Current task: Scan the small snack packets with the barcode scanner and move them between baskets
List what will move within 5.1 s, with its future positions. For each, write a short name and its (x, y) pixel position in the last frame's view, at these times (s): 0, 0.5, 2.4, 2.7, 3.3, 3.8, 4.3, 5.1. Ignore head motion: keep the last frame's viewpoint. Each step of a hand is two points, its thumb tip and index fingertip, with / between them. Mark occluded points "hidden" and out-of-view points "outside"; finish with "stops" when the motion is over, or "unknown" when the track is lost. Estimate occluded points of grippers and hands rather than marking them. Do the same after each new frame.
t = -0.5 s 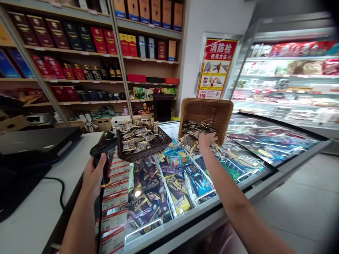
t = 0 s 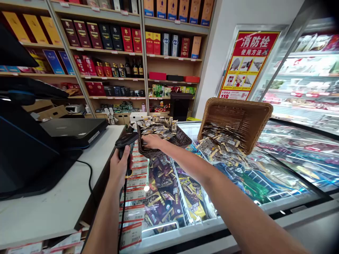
black handheld barcode scanner: (126, 143) (143, 143) (171, 153) (170, 152) (128, 141) (132, 144) (154, 149) (179, 156)
small snack packet: hidden (177, 137) (231, 134) hidden hidden hidden hidden hidden
small snack packet: hidden hidden hidden hidden hidden hidden (191, 138) (198, 142)
left hand: (130, 145)/(128, 153) (147, 149)/(143, 155) (176, 164)/(168, 169) (175, 163)/(167, 169) (135, 144)/(134, 153) (140, 145)/(138, 155) (161, 152)/(156, 158) (183, 166)/(174, 172)
right hand: (145, 148)/(142, 142) (187, 136)/(182, 134) (226, 137)/(225, 132) (213, 141)/(212, 138) (162, 137)/(163, 138) (164, 130)/(161, 131) (196, 137)/(200, 136) (204, 133)/(204, 138)

